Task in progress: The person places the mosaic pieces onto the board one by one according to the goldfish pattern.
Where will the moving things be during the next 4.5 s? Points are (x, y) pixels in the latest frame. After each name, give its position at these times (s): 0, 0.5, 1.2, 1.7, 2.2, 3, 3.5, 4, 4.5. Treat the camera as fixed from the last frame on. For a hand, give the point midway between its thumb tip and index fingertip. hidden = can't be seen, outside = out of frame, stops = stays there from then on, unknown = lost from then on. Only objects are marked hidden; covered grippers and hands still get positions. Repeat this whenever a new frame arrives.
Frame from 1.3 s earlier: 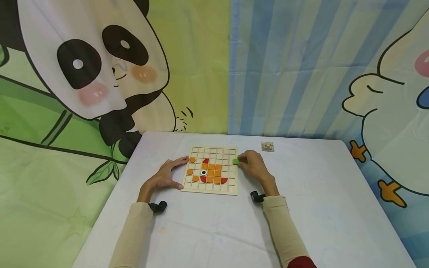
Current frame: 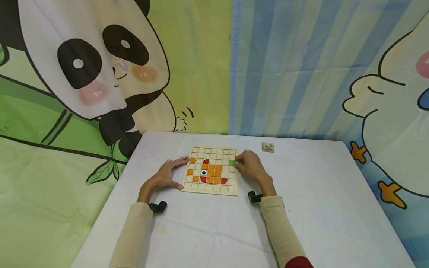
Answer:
green square mosaic tile: hidden (245, 162) (245, 166) (236, 162) (228, 162) stops
right hand: (234, 163) (246, 162) (245, 167) (236, 165) (228, 163) (224, 162) (236, 157) (242, 158) (242, 158)

